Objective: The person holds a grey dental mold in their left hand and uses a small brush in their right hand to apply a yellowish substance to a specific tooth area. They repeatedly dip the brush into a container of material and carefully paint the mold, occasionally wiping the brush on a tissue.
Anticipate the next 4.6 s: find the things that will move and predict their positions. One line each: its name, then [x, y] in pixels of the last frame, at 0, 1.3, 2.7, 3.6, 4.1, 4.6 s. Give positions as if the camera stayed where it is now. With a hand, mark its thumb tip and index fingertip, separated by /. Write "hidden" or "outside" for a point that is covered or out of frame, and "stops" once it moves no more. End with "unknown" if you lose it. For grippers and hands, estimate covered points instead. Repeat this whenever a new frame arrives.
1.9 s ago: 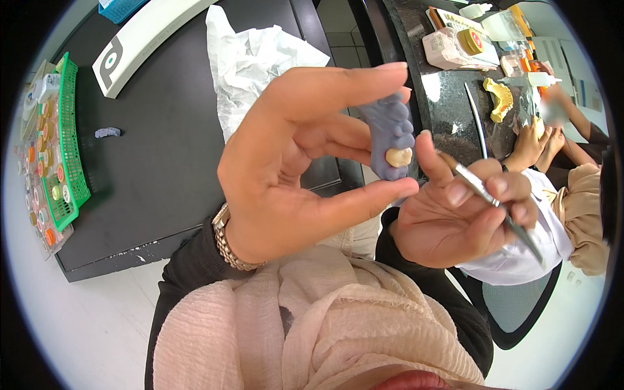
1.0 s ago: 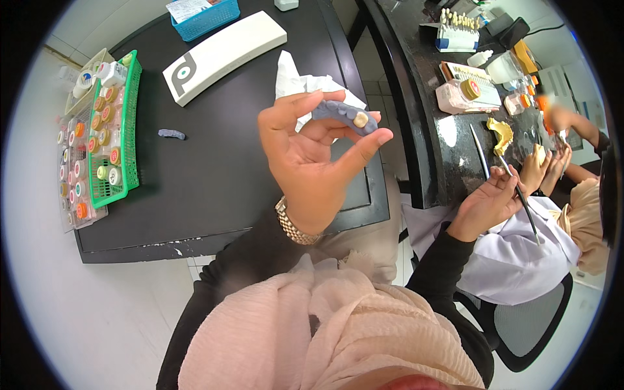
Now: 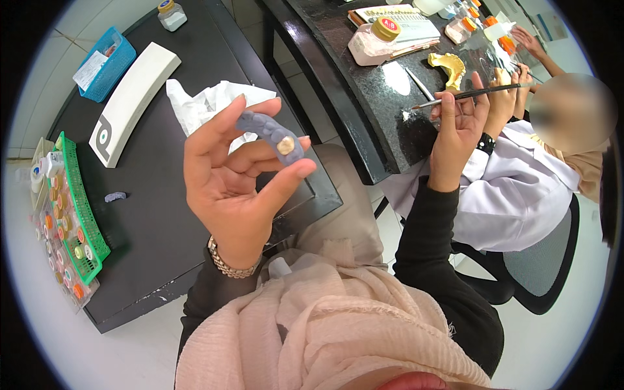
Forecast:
grey dental mold with a cream crown: [271, 132] [323, 153] [328, 156] hidden hidden hidden
small black-handled brush: [468, 95] [423, 158] [421, 175] [420, 161] stops
left hand: [304, 167]/[236, 98] [327, 202]/[298, 101] [333, 206]/[302, 103] unknown
right hand: [448, 96]/[470, 78] [429, 162]/[446, 135] [425, 182]/[452, 154] [426, 168]/[449, 136] [424, 166]/[448, 138] [418, 168]/[451, 126]

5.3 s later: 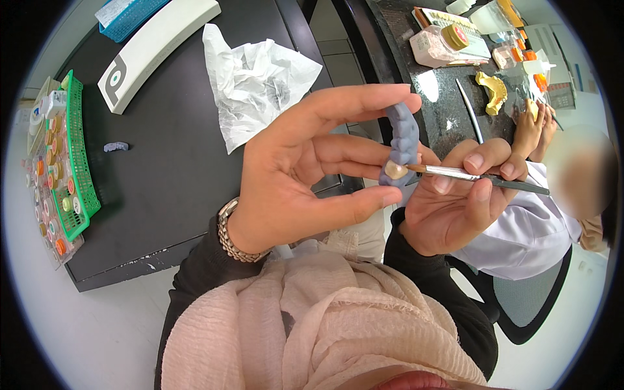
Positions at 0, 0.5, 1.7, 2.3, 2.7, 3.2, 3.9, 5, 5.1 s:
grey dental mold with a cream crown: hidden hidden [397, 140] [397, 160] [390, 190] [389, 201] [394, 183] [399, 167] [400, 166]
small black-handled brush: [480, 177] [479, 177] [504, 137] [504, 143] [488, 225] [445, 271] [469, 231] [460, 204] [460, 205]
right hand: [488, 185]/[513, 162] [484, 185]/[507, 167] [498, 129]/[505, 127] [509, 141]/[511, 136] [500, 236]/[503, 221] [438, 283]/[459, 274] [475, 239]/[484, 232] [472, 209]/[480, 195] [470, 209]/[480, 196]

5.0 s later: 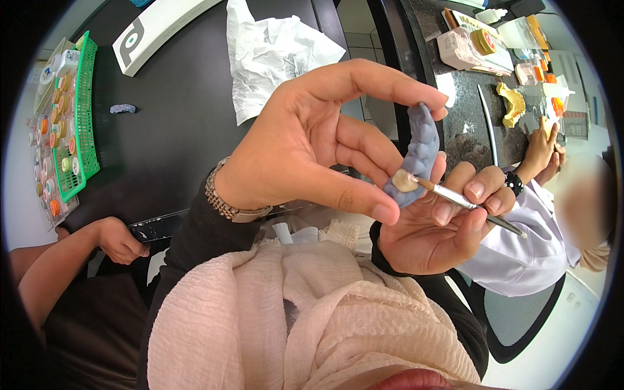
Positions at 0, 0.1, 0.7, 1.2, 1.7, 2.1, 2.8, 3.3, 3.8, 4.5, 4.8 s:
grey dental mold with a cream crown: [419, 156] [421, 155] [421, 155] [421, 154] [400, 148] [404, 125] [423, 137] stops
small black-handled brush: [473, 207] [474, 207] [478, 219] [480, 219] [482, 205] [494, 164] [488, 200] [484, 204] [487, 211] stops
left hand: [373, 233]/[416, 92] [373, 233]/[416, 92] [373, 235]/[416, 92] [375, 236]/[417, 90] [383, 231]/[401, 71] [421, 185]/[384, 49] [394, 184]/[414, 76] [393, 188]/[414, 76] stops
right hand: [485, 213]/[494, 201] [484, 213]/[494, 201] [489, 233]/[496, 219] [491, 233]/[502, 218] [500, 220]/[507, 204] [504, 177]/[512, 159] [504, 210]/[510, 191] [500, 219]/[513, 197] [497, 223]/[510, 206] [490, 219]/[513, 209] [490, 218]/[510, 205]

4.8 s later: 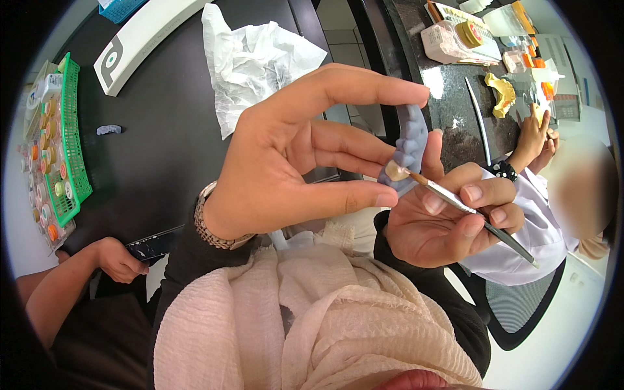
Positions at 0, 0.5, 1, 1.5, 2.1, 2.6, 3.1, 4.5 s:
grey dental mold with a cream crown: [410, 147] [413, 152] [396, 116] [395, 111] [392, 135] [371, 117] [372, 109] [375, 101]
small black-handled brush: [476, 213] [476, 218] [473, 160] [474, 154] [473, 171] [455, 195] [452, 199] [457, 185]
left hand: [378, 197]/[395, 76] [378, 199]/[399, 80] [388, 168]/[392, 54] [387, 165]/[388, 48] [376, 185]/[384, 67] [359, 153]/[356, 64] [360, 145]/[353, 56] [366, 138]/[357, 50]
right hand: [482, 220]/[502, 207] [485, 226]/[498, 214] [490, 168]/[491, 152] [484, 160]/[488, 148] [479, 178]/[484, 166] [455, 198]/[479, 196] [445, 192]/[480, 196] [452, 179]/[484, 182]

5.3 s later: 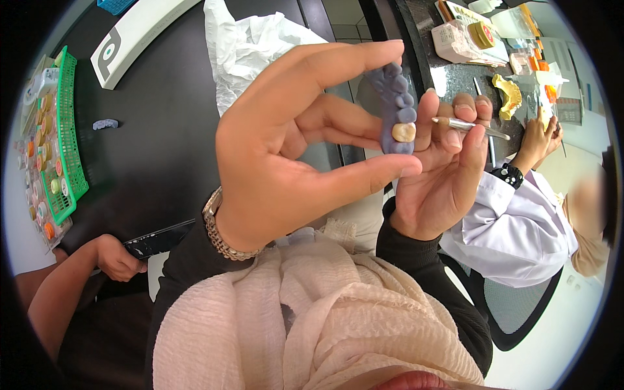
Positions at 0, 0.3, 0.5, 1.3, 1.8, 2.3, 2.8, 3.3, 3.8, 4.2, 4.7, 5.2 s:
grey dental mold with a cream crown: [399, 108] [401, 112] [405, 112] [408, 116] [395, 112] [386, 112] [398, 126] [412, 288] [429, 288] [432, 280] [433, 281] [435, 274]
small black-handled brush: [471, 127] [462, 126] [462, 131] [470, 152] [530, 163] [571, 154] [552, 33] [463, 75] [335, 128] [365, 110] [366, 112] [376, 109]
left hand: [389, 167]/[378, 45] [393, 175]/[385, 52] [395, 174]/[387, 51] [392, 169]/[392, 53] [388, 162]/[378, 50] [378, 160]/[376, 56] [385, 170]/[403, 75] [366, 313]/[451, 243] [381, 321]/[457, 252] [385, 313]/[456, 250] [388, 310]/[457, 246] [388, 316]/[457, 241]
right hand: [481, 135]/[483, 109] [465, 136]/[474, 112] [467, 143]/[476, 120] [470, 159]/[489, 143] [536, 172]/[538, 165] [570, 145]/[573, 137] [537, 23]/[535, 26] [485, 82]/[478, 69] [322, 125]/[320, 118] [348, 104]/[358, 97] [345, 101]/[355, 96] [360, 98]/[369, 96]

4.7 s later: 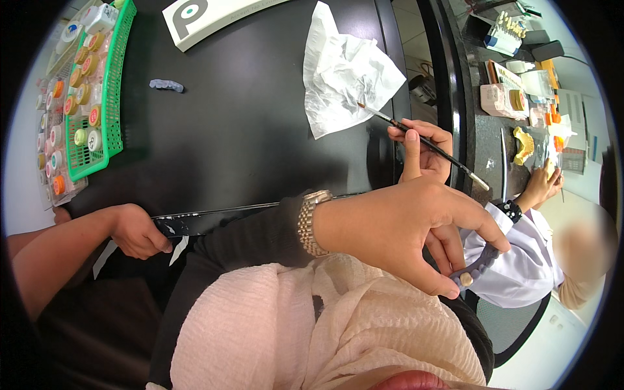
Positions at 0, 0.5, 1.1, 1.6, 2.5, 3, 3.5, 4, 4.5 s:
grey dental mold with a cream crown: [478, 266] [481, 260] [477, 234] [471, 234] [458, 184] [445, 161] [434, 157] [470, 161] hidden
small black-handled brush: [426, 142] [432, 141] [405, 132] [406, 135] [529, 185] [526, 181] [521, 173] [551, 210] hidden
left hand: [448, 288]/[492, 244] [452, 290]/[492, 241] [451, 259]/[486, 214] [455, 254]/[488, 217] [454, 205]/[471, 156] [447, 181]/[451, 131] [428, 170]/[443, 134] [459, 204]/[483, 101] unknown
right hand: [412, 130]/[419, 128] [422, 130]/[428, 130] [420, 139]/[431, 137] [414, 153]/[426, 143] [524, 178]/[529, 174] [521, 174]/[527, 170] [519, 170]/[521, 165] [558, 223]/[558, 212] unknown

